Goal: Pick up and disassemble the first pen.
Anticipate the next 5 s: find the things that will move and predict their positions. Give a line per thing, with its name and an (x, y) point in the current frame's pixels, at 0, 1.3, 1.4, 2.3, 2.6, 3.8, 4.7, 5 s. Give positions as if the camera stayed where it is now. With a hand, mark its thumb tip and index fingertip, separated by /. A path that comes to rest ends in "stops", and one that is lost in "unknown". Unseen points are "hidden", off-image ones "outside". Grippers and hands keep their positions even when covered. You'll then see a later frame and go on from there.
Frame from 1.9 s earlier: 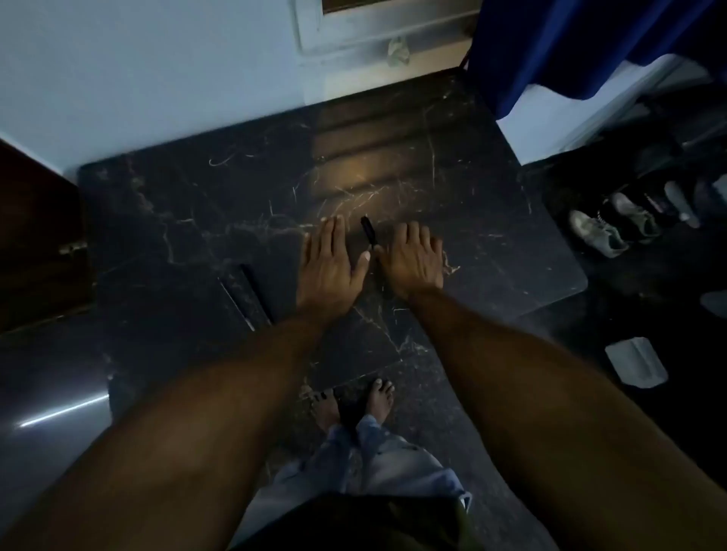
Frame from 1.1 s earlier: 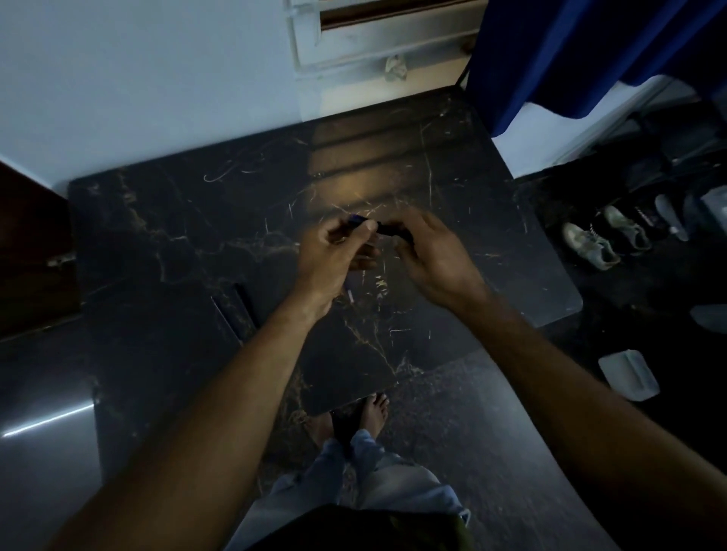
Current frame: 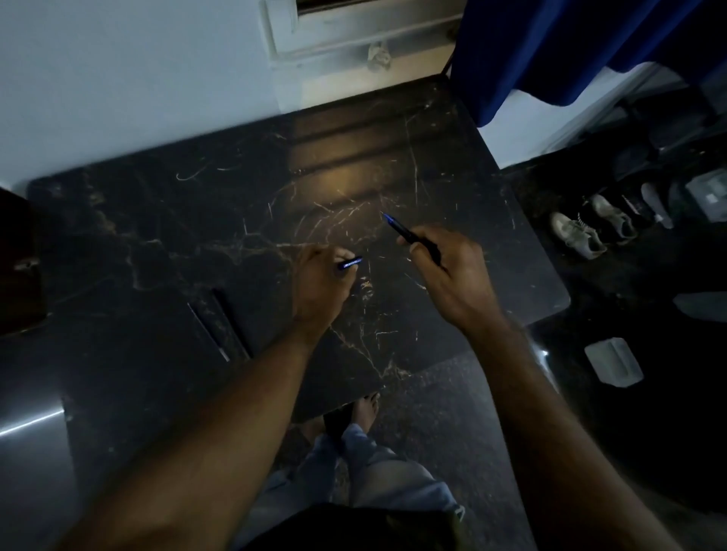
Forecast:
black pen barrel: (420, 241) (403, 181) (400, 191) (424, 135) (431, 142) (428, 169) (469, 184) (494, 186)
blue-tipped pen grip section: (395, 224) (353, 159) (350, 166) (339, 123) (357, 142) (334, 154) (339, 147) (343, 249)
blue ink refill: hidden hidden hidden hidden hidden (361, 149) (409, 149) (439, 164)
left hand: (350, 266)/(351, 259) (359, 144)/(359, 186) (360, 139)/(348, 191) (326, 104)/(335, 137) (348, 125)/(364, 138) (347, 128)/(349, 178) (342, 155)/(346, 144) (351, 257)/(352, 246)
right hand: (416, 244)/(406, 248) (381, 180)/(381, 191) (378, 188)/(380, 194) (398, 132)/(405, 137) (413, 143)/(411, 137) (418, 168)/(413, 161) (431, 172)/(427, 166) (456, 182)/(452, 176)

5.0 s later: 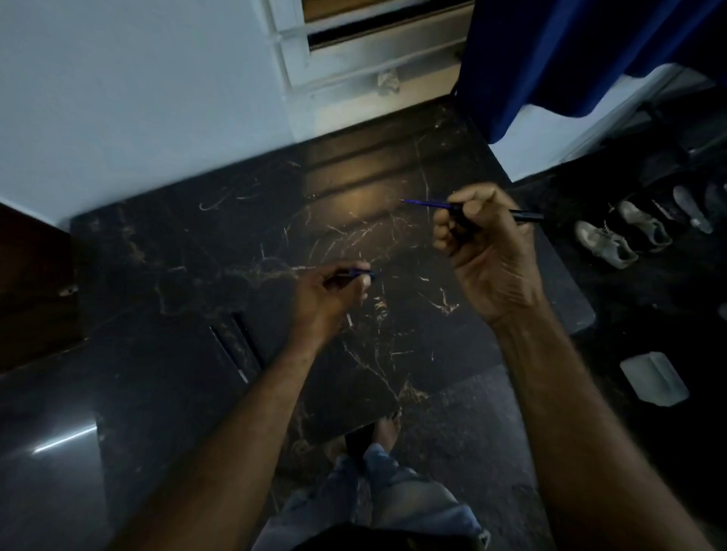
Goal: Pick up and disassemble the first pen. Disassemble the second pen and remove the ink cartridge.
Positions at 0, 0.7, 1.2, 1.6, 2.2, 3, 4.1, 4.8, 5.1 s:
black pen barrel: (495, 212) (483, 247) (477, 246) (466, 223) (477, 242) (468, 248) (462, 251) (471, 194) (458, 187)
blue-tipped pen grip section: (354, 273) (367, 300) stops
blue ink refill: (429, 203) (423, 246) (418, 241) (400, 213) (369, 285) (379, 283) stops
blue ink refill: (348, 317) (348, 317) (348, 317) (348, 317) (348, 317) (348, 317) (335, 292) (371, 145) (359, 140)
left hand: (363, 281)/(363, 270) (362, 307)/(358, 297) (368, 272)/(363, 259) (367, 213)/(371, 207) (348, 291)/(346, 286) (328, 283)/(325, 288) (341, 290)/(325, 298) (355, 161)/(367, 169) (363, 156)/(366, 164)
right hand: (459, 209)/(454, 205) (450, 247)/(447, 243) (445, 244)/(441, 241) (435, 219)/(427, 215) (452, 239)/(442, 237) (444, 246)/(441, 248) (437, 253)/(434, 254) (446, 190)/(435, 188) (430, 185)/(420, 183)

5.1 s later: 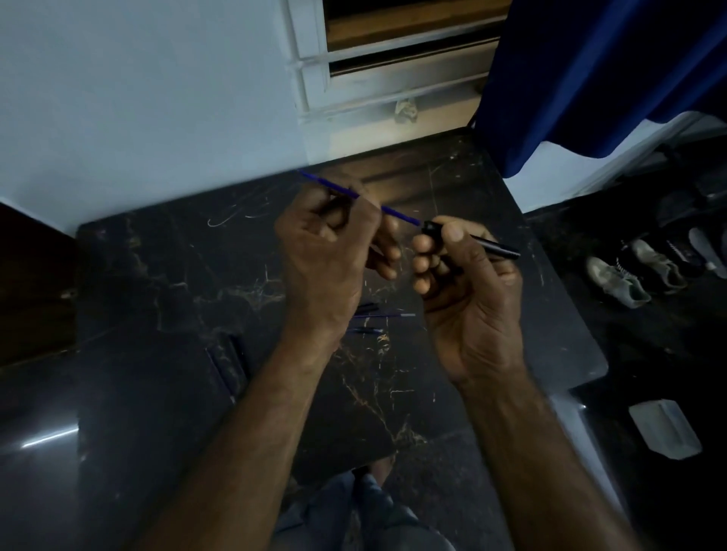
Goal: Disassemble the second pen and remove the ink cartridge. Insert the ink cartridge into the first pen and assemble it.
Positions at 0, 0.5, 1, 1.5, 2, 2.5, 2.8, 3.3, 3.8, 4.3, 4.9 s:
black pen barrel: (473, 241) (414, 263) (431, 303) (461, 312) (505, 238) (511, 218) (491, 223) (480, 228) (454, 237) (416, 221) (438, 215)
blue-tipped pen grip section: (367, 331) (367, 331) (367, 331) (369, 333) (356, 214) (355, 202) (386, 222) (381, 216) (366, 221) (334, 212) (363, 204)
blue ink refill: (369, 203) (306, 267) (357, 307) (417, 312) (436, 221) (424, 199) hidden hidden hidden hidden hidden
left hand: (374, 201)/(376, 209) (342, 227)/(383, 229) (349, 315)/(356, 307) (376, 333)/(374, 323) (379, 223)/(382, 202) (380, 210)/(388, 198) (406, 226)/(411, 205) (401, 224)/(408, 202) (377, 219)/(402, 209) (349, 217)/(374, 203) (374, 207)/(395, 197)
right hand: (443, 236)/(433, 233) (386, 255)/(380, 256) (414, 302)/(410, 292) (443, 310)/(442, 306) (480, 236)/(470, 230) (478, 212)/(465, 207) (457, 220)/(447, 213) (442, 226)/(438, 219) (419, 233)/(418, 237) (421, 193)/(397, 221) (454, 209)/(447, 229)

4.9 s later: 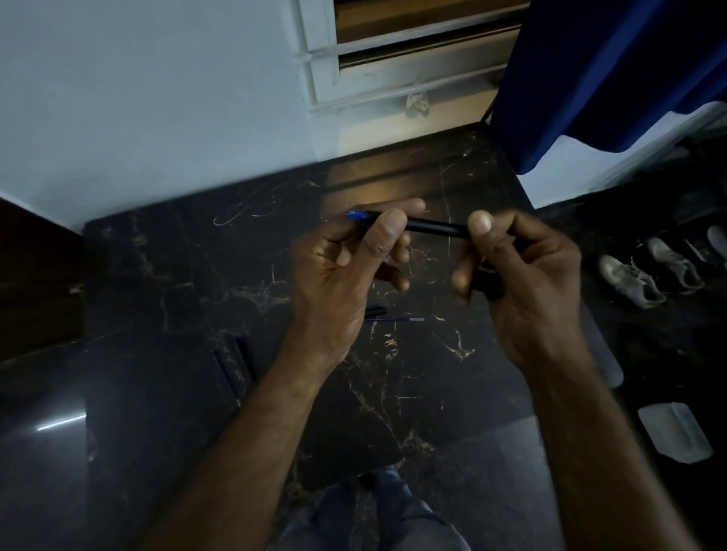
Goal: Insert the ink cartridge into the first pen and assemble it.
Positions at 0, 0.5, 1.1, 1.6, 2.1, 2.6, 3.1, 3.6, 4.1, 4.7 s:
black pen barrel: (457, 231) (447, 240) (429, 251) (428, 255) (423, 249) (439, 244) (506, 280) (515, 289) (524, 257) (502, 270)
dark pen cap: (376, 311) (376, 311) (376, 311) (376, 311) (376, 311) (376, 311) (375, 308) (371, 299) (400, 247) (392, 250)
blue-tipped pen grip section: (377, 218) (369, 223) (360, 231) (363, 227) (356, 223) (368, 242) (454, 274) (462, 284) (453, 250) (429, 256)
left hand: (388, 221)/(411, 210) (383, 222)/(401, 221) (371, 231)/(392, 231) (374, 229)/(393, 223) (365, 226)/(388, 223) (380, 242)/(400, 230) (376, 307)/(379, 297) (377, 308)/(377, 300) (408, 258)/(412, 240) (406, 260)/(399, 235)
right hand: (475, 223)/(465, 244) (467, 225)/(439, 237) (443, 232)/(432, 265) (442, 232)/(416, 250) (417, 241)/(410, 265) (421, 245)/(409, 240) (486, 277)/(481, 275) (497, 284)/(490, 285) (499, 248)/(490, 247) (473, 263)/(470, 258)

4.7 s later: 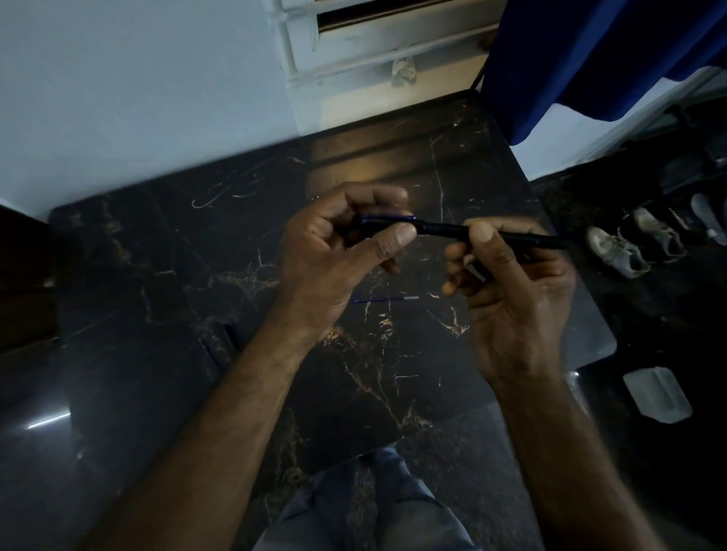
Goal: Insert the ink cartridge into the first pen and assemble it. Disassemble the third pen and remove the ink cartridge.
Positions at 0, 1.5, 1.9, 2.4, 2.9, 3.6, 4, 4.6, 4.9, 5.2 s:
black pen barrel: (507, 239) (402, 278) (385, 284) (339, 291) stops
dark pen cap: (387, 223) (369, 266) (360, 283) (356, 277) stops
black pen barrel: (234, 339) (234, 339) (234, 339) (234, 339) (213, 374) hidden hidden (21, 316) outside outside
dark pen cap: hidden (230, 334) (230, 334) (230, 334) (229, 331) outside outside (174, 330) (180, 340) (131, 351)
blue-tipped pen grip section: hidden hidden hidden hidden hidden hidden hidden (248, 271) (220, 336) (237, 316)
left hand: (402, 233)/(394, 206) (366, 303)/(368, 301) (343, 330)/(346, 329) (289, 330)/(290, 329) (242, 330)/(225, 348) (152, 229)/(148, 212) (130, 220)/(130, 197) (235, 321)/(231, 308) (237, 331)/(239, 320) (230, 324)/(226, 297)
right hand: (474, 234)/(471, 228) (400, 283)/(399, 275) (399, 291)/(394, 278) (382, 290)/(383, 276) (305, 330)/(301, 323) (188, 214)/(186, 208) (177, 189)/(155, 187) (292, 258)/(268, 264) (239, 322)/(239, 320) (268, 306)/(254, 304)

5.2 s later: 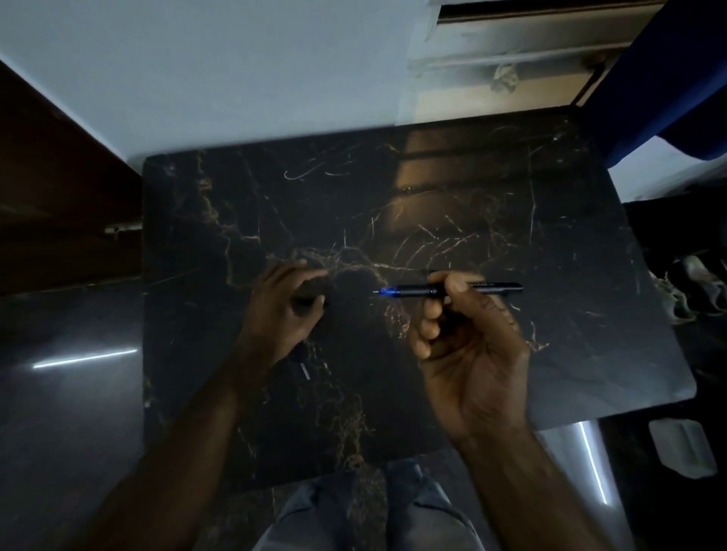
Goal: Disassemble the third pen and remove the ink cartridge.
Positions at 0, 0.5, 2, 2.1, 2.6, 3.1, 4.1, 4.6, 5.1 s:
black pen barrel: (479, 289) hidden (367, 209) (379, 206) (405, 204) (409, 226) (451, 256) (410, 286) (419, 279)
blue-tipped pen grip section: (408, 292) (446, 218) (319, 202) (326, 200) (338, 200) (311, 210) (287, 295) (302, 328) (305, 329)
left hand: (321, 300)/(321, 272) (436, 224)/(436, 198) (307, 170)/(309, 213) (311, 173)/(318, 171) (330, 190)/(330, 207) (300, 182)/(309, 225) (306, 302)/(300, 282) (305, 338)/(304, 325) (308, 339)/(303, 315)
right hand: (444, 287)/(430, 283) (507, 217)/(509, 238) (362, 197)/(354, 195) (371, 195)/(361, 194) (388, 195)/(376, 193) (387, 207)/(374, 202) (417, 226)/(401, 220) (400, 251)/(393, 242) (405, 247)/(395, 237)

